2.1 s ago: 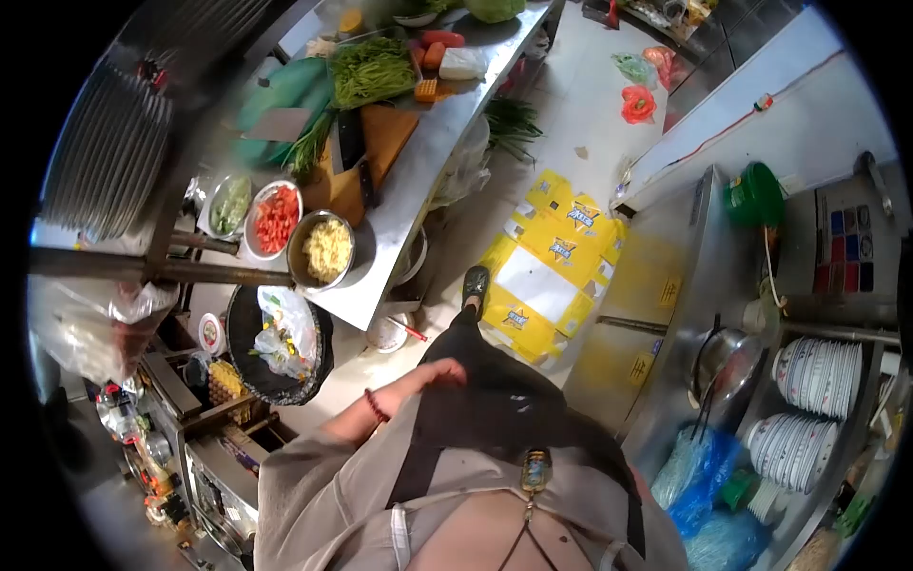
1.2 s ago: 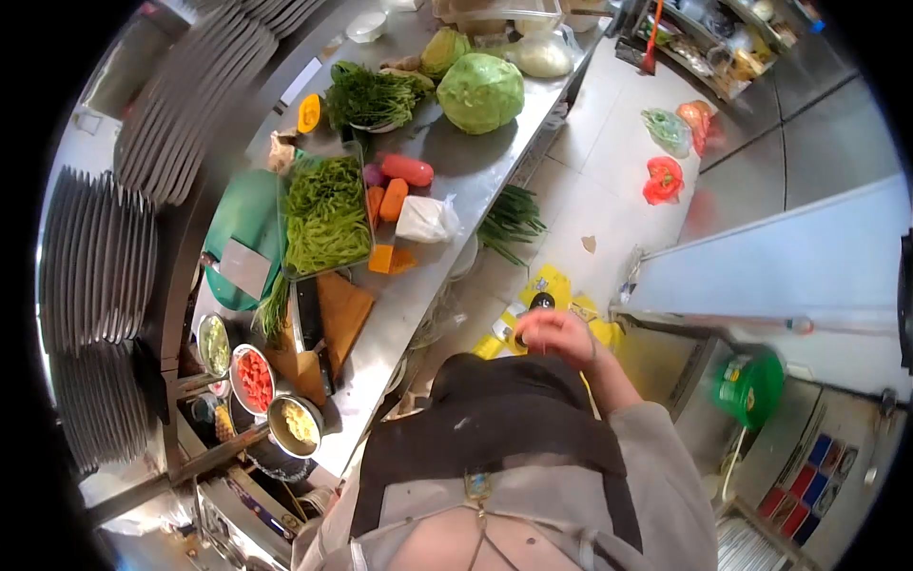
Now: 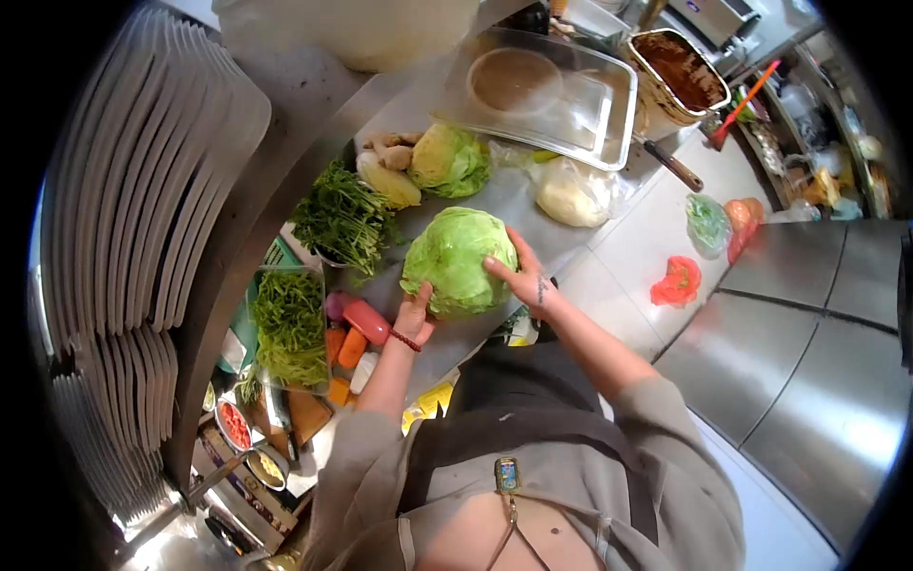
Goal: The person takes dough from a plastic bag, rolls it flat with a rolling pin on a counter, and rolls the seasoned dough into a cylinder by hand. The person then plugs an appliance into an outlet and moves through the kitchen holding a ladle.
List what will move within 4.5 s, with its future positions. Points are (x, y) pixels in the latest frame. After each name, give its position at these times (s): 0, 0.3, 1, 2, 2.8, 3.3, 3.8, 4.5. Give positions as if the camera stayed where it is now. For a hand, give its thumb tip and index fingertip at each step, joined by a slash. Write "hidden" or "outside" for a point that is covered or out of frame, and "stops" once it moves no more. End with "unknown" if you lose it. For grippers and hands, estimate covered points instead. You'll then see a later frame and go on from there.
whole green cabbage: (459, 261) (418, 235) hidden (395, 111) stops
white block wrapped in plastic: (364, 374) hidden hidden (374, 376) (378, 381) (301, 429) (298, 403) hidden
clear plastic bag: (578, 190) (578, 190) (578, 190) (578, 190) (578, 190) (578, 190) (578, 190) (590, 204)
left hand: (429, 286)/(427, 269) (401, 287)/(382, 263) (336, 104)/(355, 98) (384, 381)/(348, 386) (373, 384)/(351, 383) (290, 433)/(290, 423) (289, 391)/(273, 400) (586, 215)/(582, 206)
right hand: (487, 263)/(505, 231) (464, 235)/(474, 168) (378, 76)/(378, 56) (547, 268)/(542, 239) (518, 309)/(501, 285) (557, 295)/(549, 274) (618, 224)/(648, 195) (645, 224)/(642, 211)

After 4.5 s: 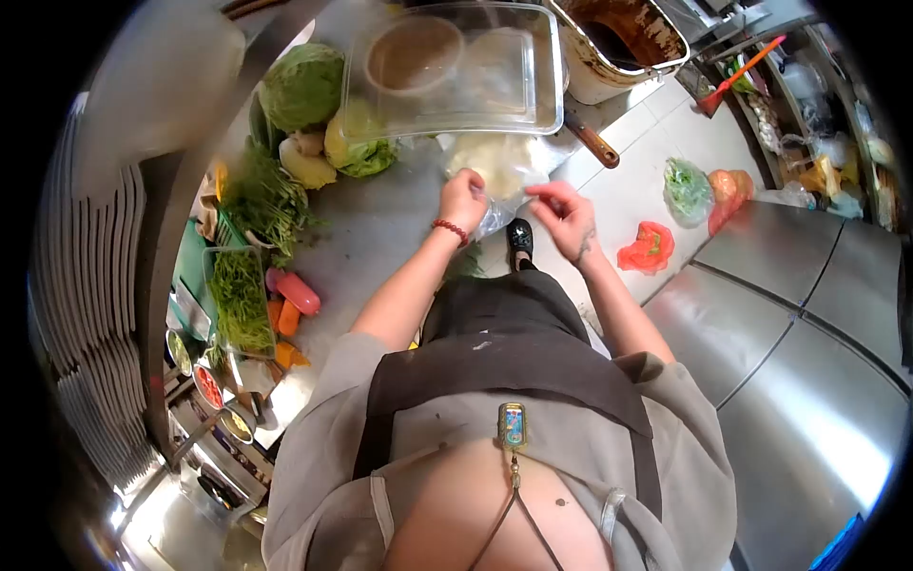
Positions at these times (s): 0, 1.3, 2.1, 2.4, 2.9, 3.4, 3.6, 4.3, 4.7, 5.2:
lump of white dough: (494, 163) (349, 382) (378, 470) (391, 483) (378, 473) (365, 443) (368, 438) (367, 432) (372, 446) (380, 464)
clear plastic bag: (496, 177) (357, 379) (383, 467) (395, 479) (379, 468) (367, 442) (370, 438) (369, 425) (376, 441) (385, 462)
small white wiping cloth: hidden (476, 142) (337, 263) (329, 316) (360, 328) (376, 269) (340, 237) (502, 147) stops
pink ham sausage: (297, 293) (297, 293) (297, 293) (297, 293) (297, 293) (297, 293) (297, 293) (297, 293) (308, 303) (233, 296)
left hand: (483, 191)/(479, 182) (344, 447)/(320, 421) (385, 519)/(369, 510) (395, 522)/(381, 513) (375, 517)/(369, 509) (360, 494)/(346, 482) (356, 487)/(347, 474) (360, 477)/(346, 465) (373, 493)/(360, 484) (378, 496)/(368, 491)
right hand: (532, 207)/(530, 192) (466, 174)/(452, 151) (330, 305)/(320, 280) (329, 362)/(317, 340) (364, 345)/(347, 348) (371, 304)/(356, 288) (334, 271)/(320, 249) (458, 182)/(454, 159) (301, 297)/(283, 304) (235, 301)/(212, 300)

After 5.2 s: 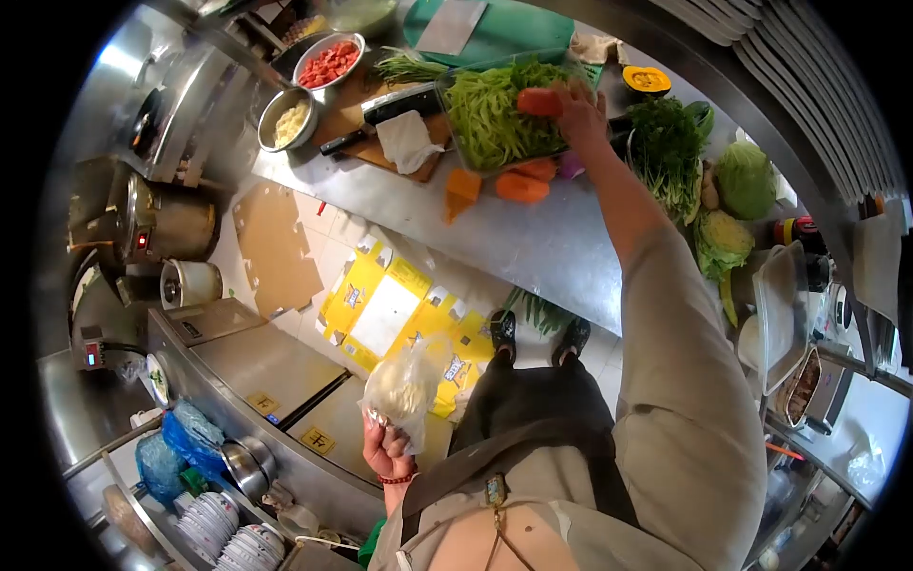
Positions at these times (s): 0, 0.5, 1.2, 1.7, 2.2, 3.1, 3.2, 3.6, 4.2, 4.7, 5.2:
lump of white dough: (398, 388) (436, 361) (506, 371) (503, 369) (510, 368) (500, 388) (499, 394) (495, 383) (504, 392) (600, 379) (672, 386)
clear plastic bag: (399, 390) (429, 362) (493, 365) (494, 361) (503, 361) (487, 384) (486, 390) (479, 382) (489, 390) (582, 368) (643, 372)
small white wiping cloth: (723, 354) (723, 354) (723, 354) (723, 354) (723, 354) (682, 264) (653, 231) (629, 231) (494, 234) (707, 343) (707, 347)
pink ham sausage: (542, 103) (564, 131) stops
small scrap of clear plastic film: (686, 278) (686, 278) (707, 358) (644, 407) (670, 496) hidden hidden hidden hidden hidden hidden
left hand: (379, 426)/(369, 407) (382, 399)/(388, 386) (437, 390)/(444, 381) (434, 398)/(440, 388) (449, 379)/(455, 372) (434, 416)/(433, 412) (437, 417)/(435, 414) (426, 414)/(431, 414) (443, 414)/(447, 408) (533, 394)/(541, 365) (615, 399)/(627, 371)
right hand: (559, 115)/(562, 82) (515, 186)/(557, 163) (708, 362)/(725, 355) (660, 410)/(661, 403) (673, 498)/(676, 497) (646, 262)/(685, 264) (613, 245)/(655, 236) (606, 264)/(632, 242) (493, 294)/(505, 248) (704, 349)/(719, 335) (681, 317)/(684, 305)

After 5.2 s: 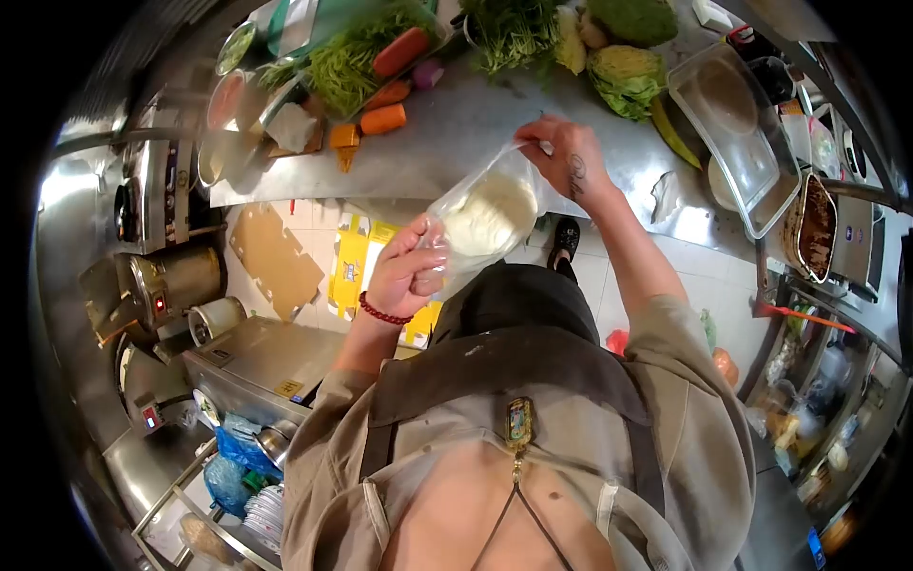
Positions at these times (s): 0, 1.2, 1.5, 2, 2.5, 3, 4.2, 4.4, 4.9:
lump of white dough: (488, 217) (452, 220) (464, 238) (512, 157) (505, 154) (548, 146) (556, 146) (541, 151) (505, 159)
clear plastic bag: (481, 218) (490, 233) (449, 240) (390, 279) (320, 213) (246, 75) (326, 166) (326, 166) (282, 190)
left hand: (435, 253)/(440, 220) (483, 251)/(480, 244) (404, 229)/(403, 232) (340, 301)/(341, 300) (259, 261)/(263, 246) (279, 107)/(273, 106) (511, 153)/(500, 155) (438, 165)/(403, 160) (305, 219)/(289, 212)
right hand: (525, 148)/(521, 135) (497, 240)/(500, 227) (520, 225)/(505, 199) (547, 131)/(547, 126) (519, 154)/(546, 115) (716, 224)/(732, 201) (718, 181)/(707, 168) (574, 123)/(586, 107) (509, 133)/(518, 120)

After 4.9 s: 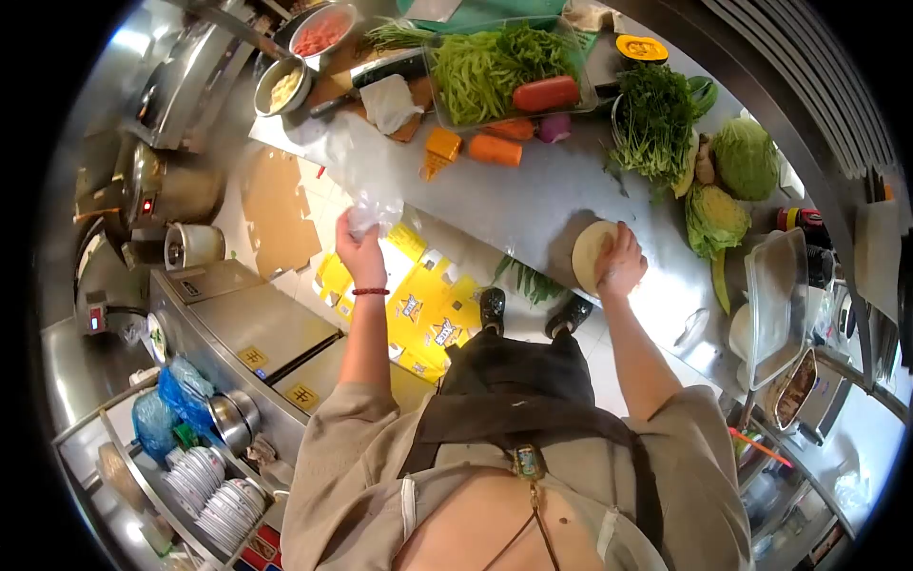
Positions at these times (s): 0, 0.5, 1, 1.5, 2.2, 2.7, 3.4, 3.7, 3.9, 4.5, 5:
lump of white dough: (598, 256) (607, 230) (598, 252) (607, 254) (580, 228) (583, 246) (586, 244) (555, 245) (555, 224) (575, 231) (581, 217)
clear plastic bag: (364, 174) (478, 38) stops
left hand: (377, 220)/(361, 203) (457, 113)/(422, 75) (503, 287)/(503, 261) (584, 249)/(576, 221) (557, 242)/(546, 211) (543, 295)/(553, 274) (579, 283)/(574, 264) (532, 296)/(538, 280) (515, 253)/(513, 230) (515, 283)/(528, 265) (549, 233)/(547, 205)
right hand: (611, 233)/(622, 224) (606, 195)/(618, 189) (598, 231)/(600, 227) (656, 245)/(651, 245) (594, 189)/(604, 186) (568, 235)/(576, 224) (602, 236)/(612, 237) (546, 235)/(556, 221) (550, 194)/(556, 185) (566, 223)/(571, 213) (607, 186)/(606, 183)

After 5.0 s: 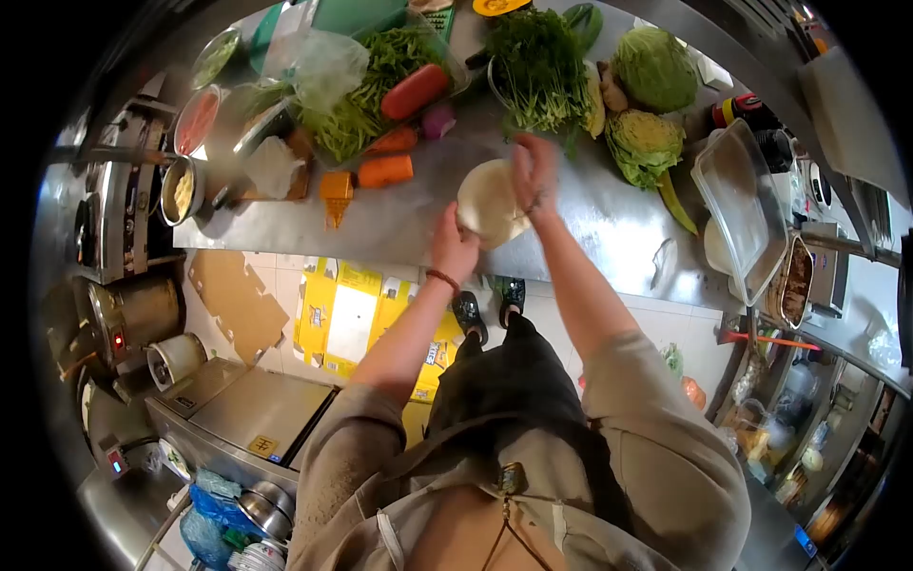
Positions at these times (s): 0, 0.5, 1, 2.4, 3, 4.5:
lump of white dough: (492, 203) (488, 247) (492, 216) (493, 198) (471, 218) (497, 192)
bowl of leafy green herbs: (539, 73) (539, 73) (539, 73) (538, 68) (552, 35) hidden
left hand: (469, 231)/(457, 203) (482, 223)/(480, 217) (472, 173)/(469, 170) (501, 149)/(489, 141) (512, 231)/(510, 209) (478, 197)/(475, 163)
right hand: (506, 159)/(506, 156) (489, 221)/(491, 211) (480, 151)/(494, 137) (601, 101)/(598, 105) (599, 74)/(583, 69) (510, 205)/(518, 186)

